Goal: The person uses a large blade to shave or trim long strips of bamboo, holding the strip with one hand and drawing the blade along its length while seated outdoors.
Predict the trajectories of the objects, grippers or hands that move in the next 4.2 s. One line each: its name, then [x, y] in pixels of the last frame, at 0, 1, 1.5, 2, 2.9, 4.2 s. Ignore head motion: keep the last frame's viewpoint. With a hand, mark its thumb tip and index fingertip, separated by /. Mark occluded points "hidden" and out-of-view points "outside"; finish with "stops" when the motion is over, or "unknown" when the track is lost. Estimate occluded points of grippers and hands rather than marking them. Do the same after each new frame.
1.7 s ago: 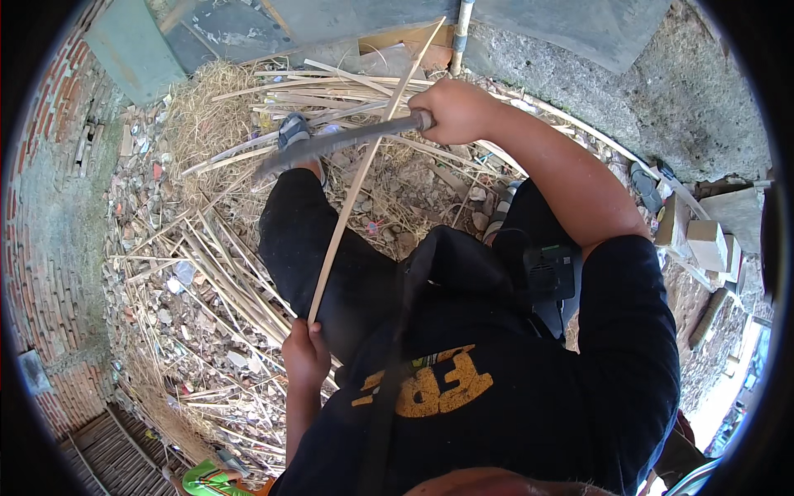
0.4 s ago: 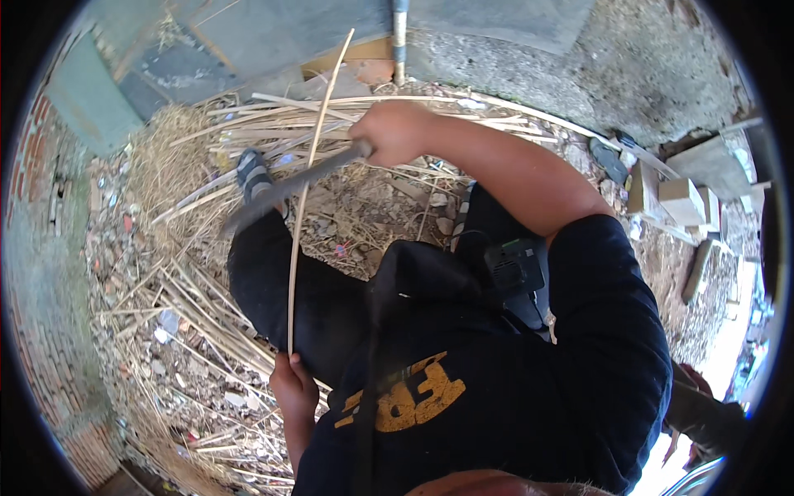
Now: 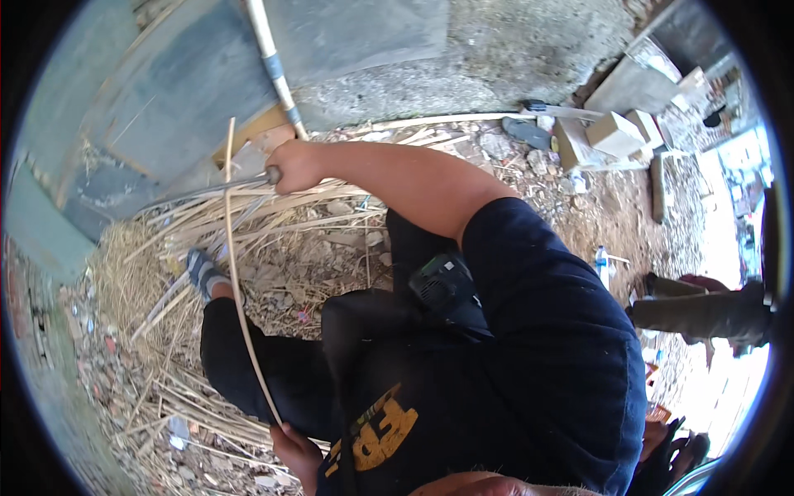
machete: [217, 188] [247, 212] [229, 236] [230, 262] [236, 184] [255, 100]
long bamboo strip: [236, 283] [260, 271] [267, 283] [261, 282] [256, 282] [258, 267]
left hand: [283, 422]/[289, 430] [298, 419]/[298, 428] [299, 419]/[296, 424] [295, 419]/[295, 428] [293, 418]/[294, 427] [292, 425]/[296, 433]
right hand: [283, 187]/[280, 178] [287, 209]/[289, 197] [287, 219]/[286, 210] [283, 223]/[280, 214] [275, 192]/[275, 181] [268, 141]/[284, 135]

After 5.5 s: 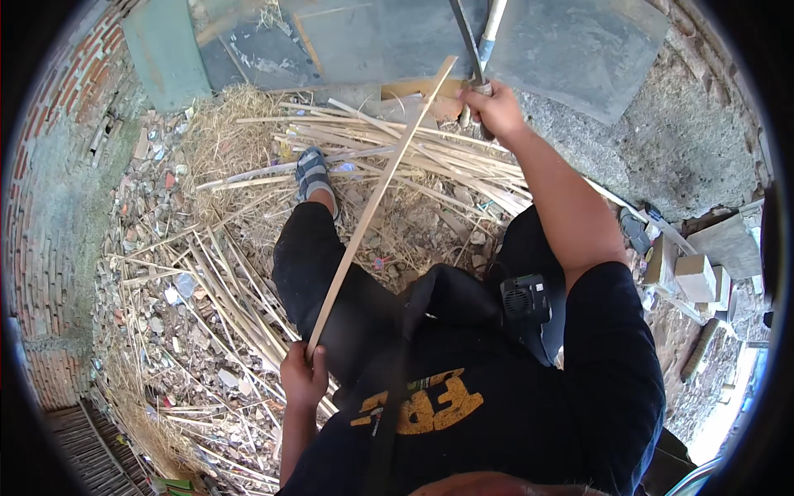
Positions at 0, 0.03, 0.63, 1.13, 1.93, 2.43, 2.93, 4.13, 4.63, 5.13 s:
machete: [470, 50] [472, 46] [460, 40] [455, 47] [416, 88] [438, 82] [405, 139] [392, 196] [386, 163] [390, 147]
long bamboo strip: [375, 201] [372, 199] [364, 196] [351, 172] [360, 191] [396, 163] [410, 161] [399, 166] [396, 164] [402, 177]
left hand: [319, 345]/[310, 352] [320, 344]/[310, 350] [323, 333]/[309, 331] [322, 304]/[305, 298] [325, 351]/[318, 352] [342, 318]/[329, 316] [341, 338]/[330, 337] [337, 332]/[334, 339] stops
right hand: [456, 93]/[469, 99] [456, 91]/[468, 98] [459, 105]/[464, 103] [468, 112]/[475, 114] [466, 141]/[468, 128] [473, 133]/[483, 128] [465, 168]/[465, 152] [460, 191]/[455, 175] [457, 182]/[455, 171] [458, 168]/[456, 159]

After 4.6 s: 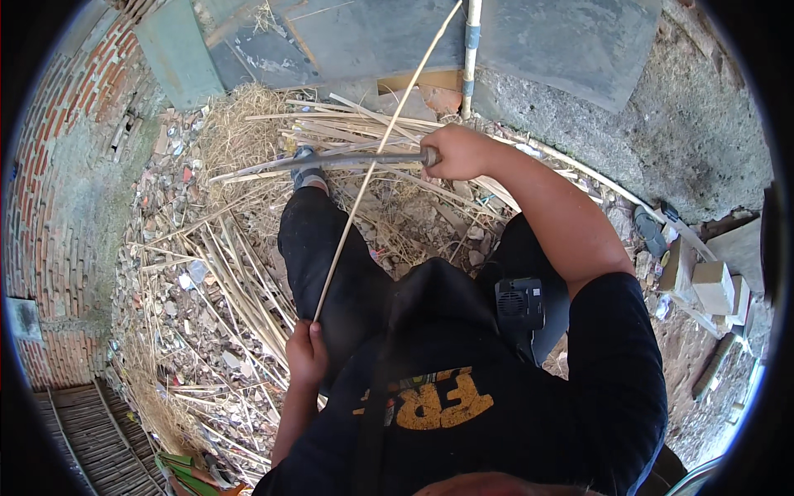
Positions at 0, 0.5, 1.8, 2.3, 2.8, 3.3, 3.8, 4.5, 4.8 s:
machete: [360, 157] [366, 141] [365, 146] [372, 161] [365, 167] [355, 168] [363, 206] [360, 202] [349, 169]
long bamboo strip: [376, 157] [382, 170] [378, 170] [381, 169] [375, 161] [367, 156] [376, 177] [369, 177] [364, 172]
left hand: [314, 322]/[315, 329] [315, 321]/[315, 327] [315, 321]/[313, 329] [310, 319]/[311, 331] [313, 322]/[313, 331] [313, 315]/[313, 323] [313, 340]/[315, 350] [314, 334]/[313, 345] [315, 331]/[314, 342]
right hand: [432, 174]/[432, 163] [435, 160]/[435, 151] [436, 159]/[438, 148] [441, 162]/[437, 149] [439, 166]/[433, 153] [425, 174]/[427, 160] [440, 186]/[427, 173] [428, 182]/[421, 170] [420, 179]/[422, 168]

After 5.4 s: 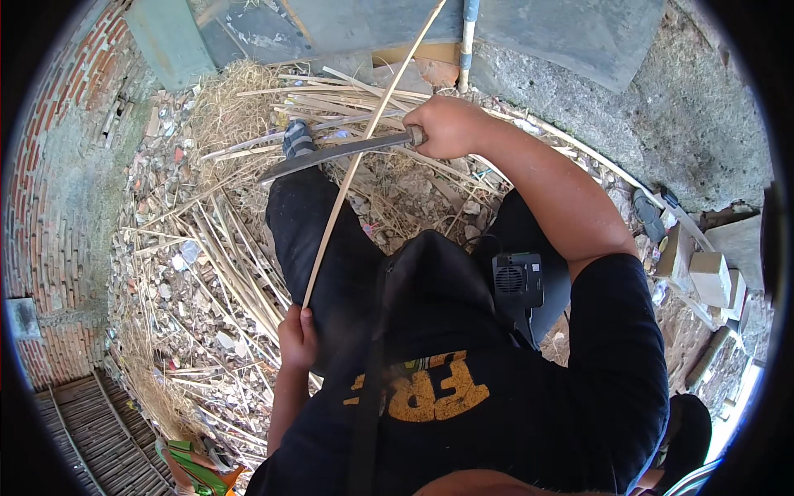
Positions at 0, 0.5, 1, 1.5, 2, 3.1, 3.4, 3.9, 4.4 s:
machete: [347, 149] [378, 104] [352, 112] [352, 143] [352, 153] [378, 82] [357, 119] [339, 131] [352, 113]
long bamboo strip: [361, 151] [376, 155] [365, 151] [376, 148] [374, 144] [377, 142] [366, 144] [361, 144] [355, 145]
right hand: [422, 148]/[421, 136] [446, 118]/[445, 110] [423, 133]/[421, 122] [426, 136]/[425, 128] [424, 148]/[421, 137] [438, 111]/[437, 103] [420, 137]/[420, 125] [417, 142]/[414, 132] [425, 133]/[427, 125]

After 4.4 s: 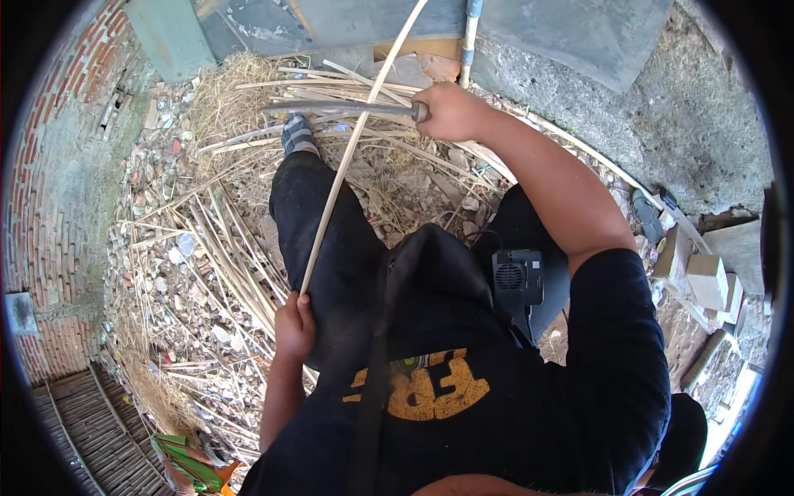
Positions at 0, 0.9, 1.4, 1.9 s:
machete: [351, 107] [341, 138] [346, 144] [385, 82]
long bamboo strip: [354, 139] [368, 150] [363, 152] [365, 145]
right hand: [424, 127]/[426, 120] [421, 138]/[421, 129] [423, 143]/[419, 133] [431, 109]/[429, 102]

